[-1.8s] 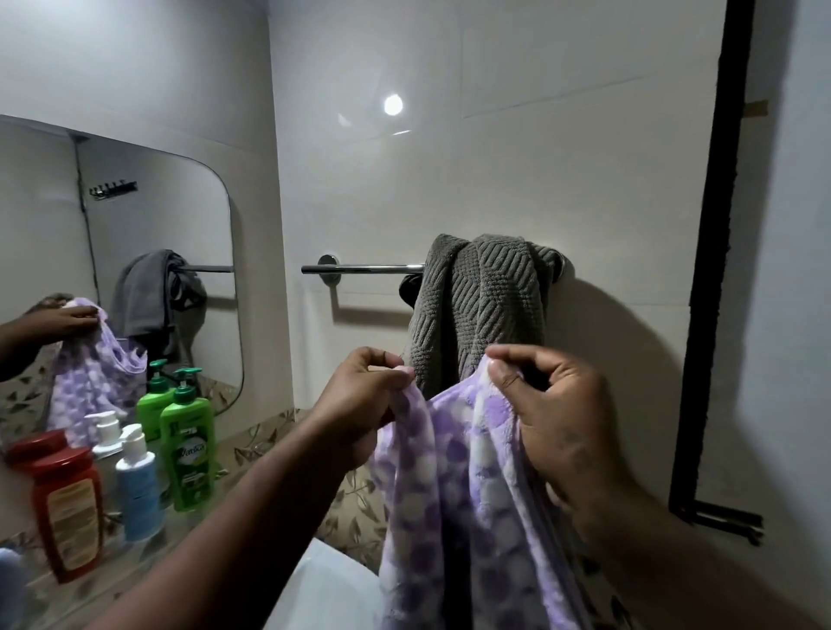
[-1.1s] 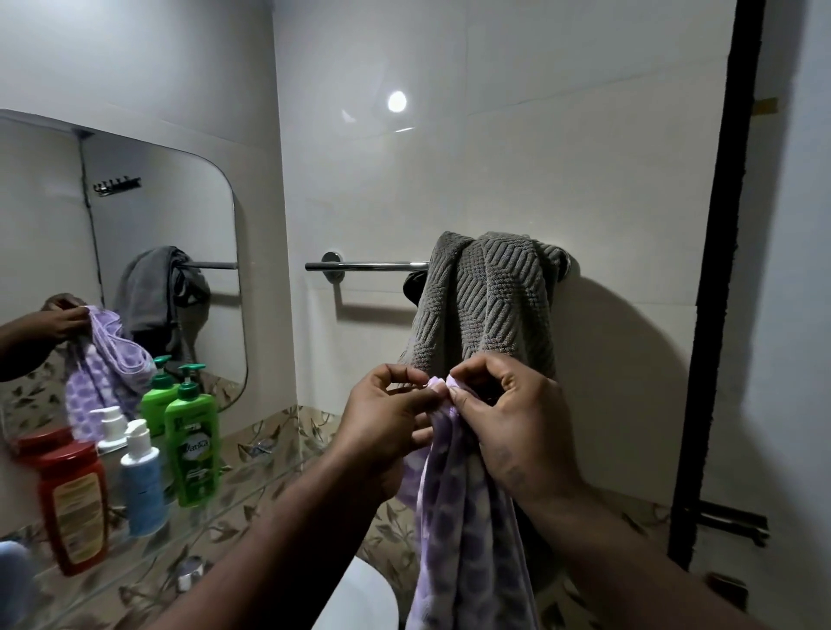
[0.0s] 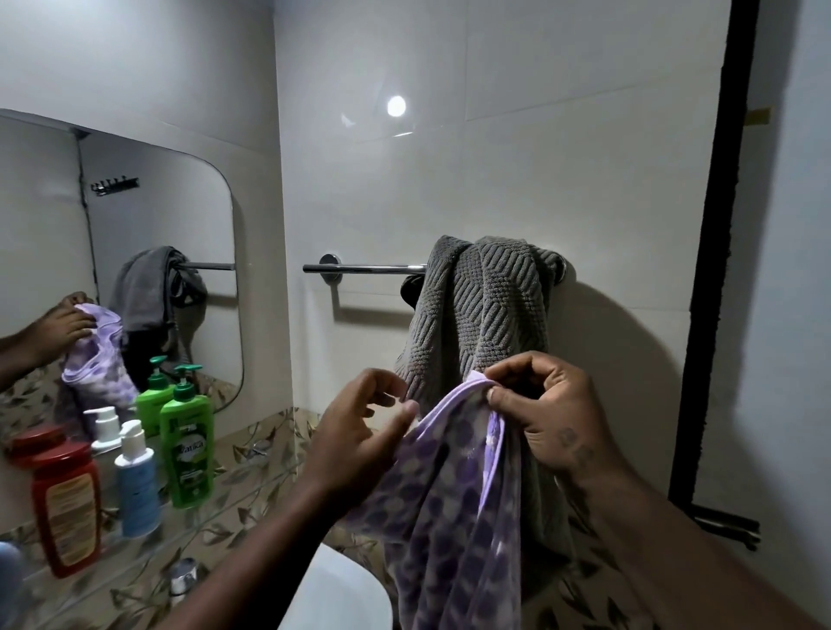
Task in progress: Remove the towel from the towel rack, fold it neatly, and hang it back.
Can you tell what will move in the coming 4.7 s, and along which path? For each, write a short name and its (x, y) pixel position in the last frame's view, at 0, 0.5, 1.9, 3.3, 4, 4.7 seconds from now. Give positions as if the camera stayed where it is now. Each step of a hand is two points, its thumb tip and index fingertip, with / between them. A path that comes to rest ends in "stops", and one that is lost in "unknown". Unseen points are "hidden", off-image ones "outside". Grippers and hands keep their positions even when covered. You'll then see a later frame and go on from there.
purple polka-dot towel: (452, 509) (497, 508) (432, 486) (450, 510) (434, 472) (451, 481)
left hand: (414, 406)/(406, 397) (443, 501)/(437, 472) (332, 316)/(319, 330) (424, 338)/(409, 359) (420, 363)/(410, 317) (413, 402)/(405, 346)
right hand: (484, 396)/(490, 380) (518, 369)/(526, 355) (577, 355)/(560, 338) (434, 345)/(424, 325) (453, 345)/(453, 315) (461, 358)/(460, 342)

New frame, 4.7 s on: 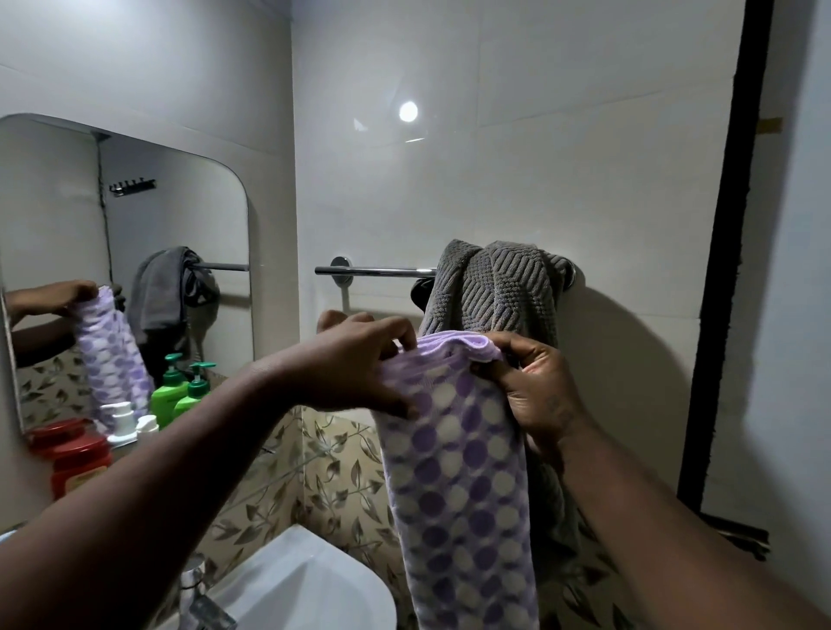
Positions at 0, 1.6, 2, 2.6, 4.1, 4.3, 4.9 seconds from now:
purple polka-dot towel: (460, 481) hidden (359, 337) (370, 345) (371, 372) stops

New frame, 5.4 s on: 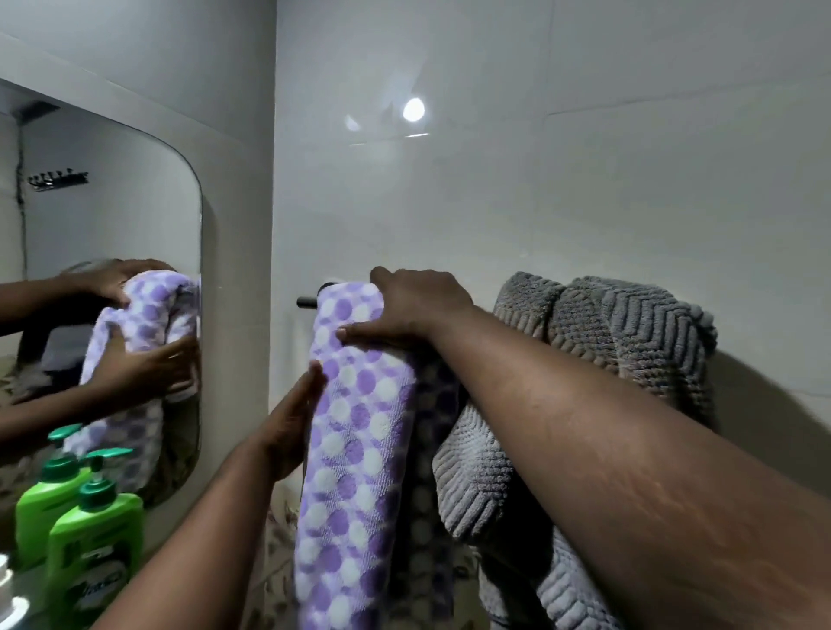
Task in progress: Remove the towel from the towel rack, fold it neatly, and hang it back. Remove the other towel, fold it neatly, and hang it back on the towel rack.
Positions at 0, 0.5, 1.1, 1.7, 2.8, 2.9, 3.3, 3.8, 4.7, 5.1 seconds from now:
gray ribbed towel: (610, 344) (610, 344) (761, 608) outside hidden hidden hidden hidden hidden hidden
left hand: (335, 358)/(358, 369) (556, 343)/(509, 308) (618, 449)/(599, 401) (753, 585)/(657, 502) outside outside outside outside outside outside
right hand: (338, 333)/(383, 299) (563, 310)/(617, 254) (680, 456)/(722, 417) (720, 547)/(716, 488) outside outside outside outside outside outside

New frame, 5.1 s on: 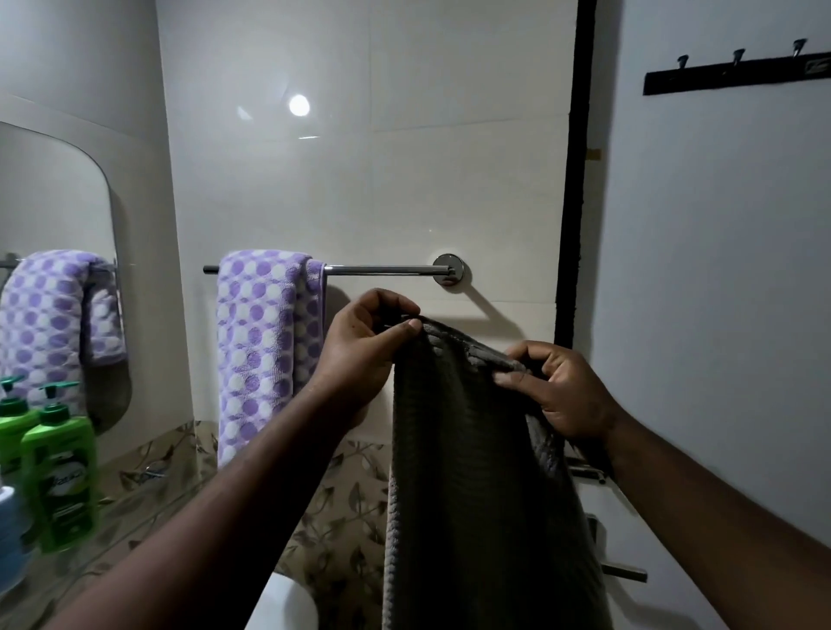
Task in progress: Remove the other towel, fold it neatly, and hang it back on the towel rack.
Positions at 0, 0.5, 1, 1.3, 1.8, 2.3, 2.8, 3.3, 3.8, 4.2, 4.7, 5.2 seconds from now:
gray ribbed towel: (483, 487) (442, 512) (482, 492) (500, 496) (528, 484) (495, 511) (496, 503) (476, 510) (473, 494) (463, 519) (487, 502) (467, 511)
left hand: (423, 327)/(416, 314) (464, 351)/(479, 343) (484, 357)/(475, 335) (488, 356)/(472, 367) (493, 425)/(488, 412) (458, 401)/(455, 400) (447, 427)/(450, 420) (456, 378)/(462, 372) (400, 410)/(405, 411) (439, 385)/(446, 383) (378, 412)/(379, 409) (405, 392)/(401, 408)
right hand: (495, 380)/(494, 371) (487, 358)/(470, 370) (492, 331)/(477, 329) (487, 345)/(484, 347) (538, 284)/(528, 305) (477, 409)/(474, 381) (490, 359)/(502, 380) (457, 387)/(453, 369) (497, 354)/(496, 355) (464, 400)/(455, 382) (506, 356)/(515, 361) (445, 397)/(471, 382)

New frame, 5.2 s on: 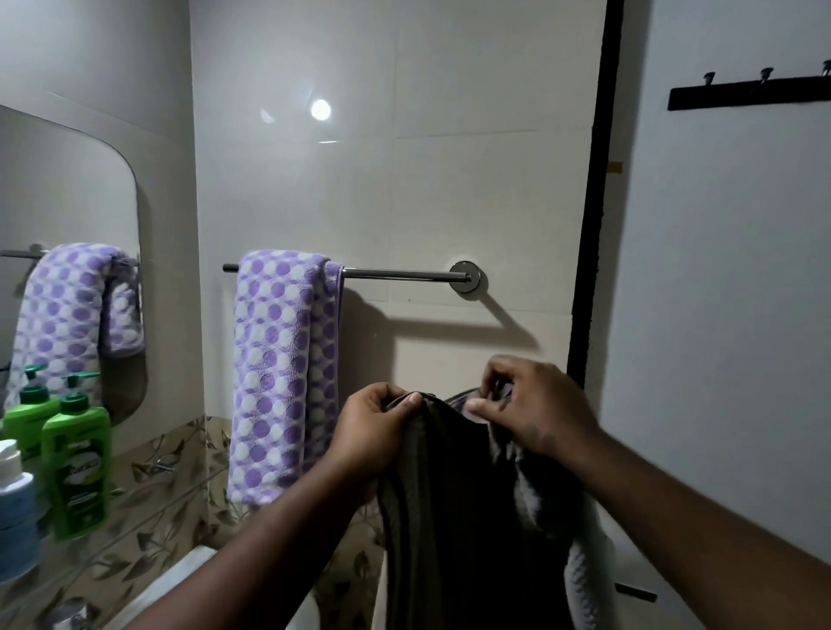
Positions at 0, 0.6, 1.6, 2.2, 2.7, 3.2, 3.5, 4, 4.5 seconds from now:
gray ribbed towel: (480, 520) (451, 532) (465, 540) (458, 526) (450, 534) (451, 542) (443, 545) (448, 541) (458, 516)
left hand: (421, 397)/(416, 413) (430, 399)/(435, 395) (446, 398)/(443, 404) (407, 403)/(411, 395) (303, 390)/(303, 376) (422, 431)/(418, 424) (437, 430)/(432, 427) (422, 427)/(436, 409) (428, 445)/(442, 411)
right hand: (462, 404)/(488, 390) (424, 418)/(456, 410) (453, 386)/(450, 410) (474, 375)/(480, 424) (561, 392)/(550, 386) (454, 429)/(477, 421) (440, 424)/(452, 414) (436, 431)/(443, 405) (483, 382)/(472, 368)

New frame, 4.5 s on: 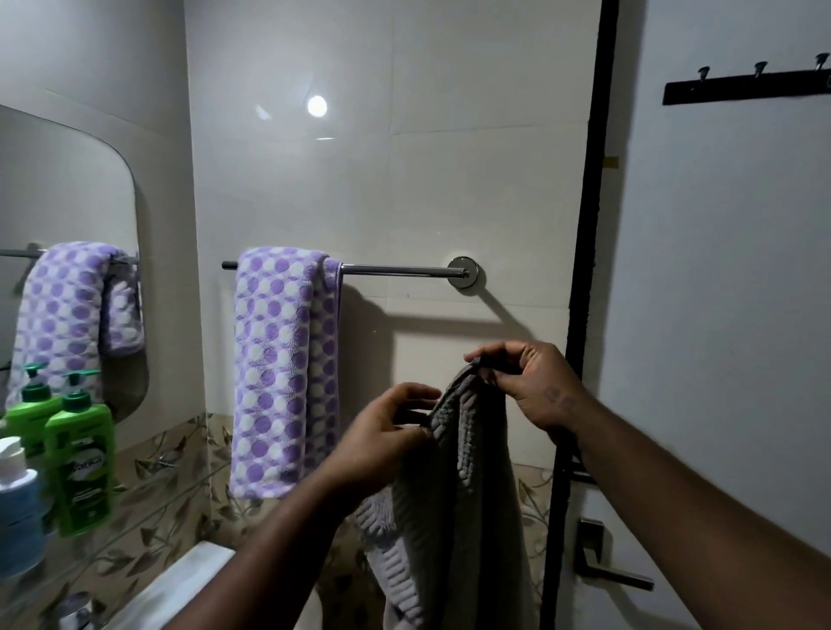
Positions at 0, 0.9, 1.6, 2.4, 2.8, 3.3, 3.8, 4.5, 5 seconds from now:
gray ribbed towel: (457, 507) (490, 489) (517, 488) (442, 505) (442, 513) (457, 530) (458, 519) (461, 487) (448, 458)
left hand: (427, 437)/(441, 405) (438, 500)/(443, 449) (418, 510)/(406, 489) (367, 370)/(330, 388) (361, 399)/(360, 416) (450, 403)/(453, 426) (437, 411)/(461, 400) (428, 439)/(416, 399) (442, 355)/(415, 357)
right hand: (481, 375)/(470, 362) (532, 331)/(524, 308) (572, 338)/(567, 318) (559, 389)/(540, 383) (524, 406)/(518, 397) (459, 397)/(458, 388) (452, 419)/(447, 382) (488, 382)/(477, 358) (501, 352)/(509, 342)

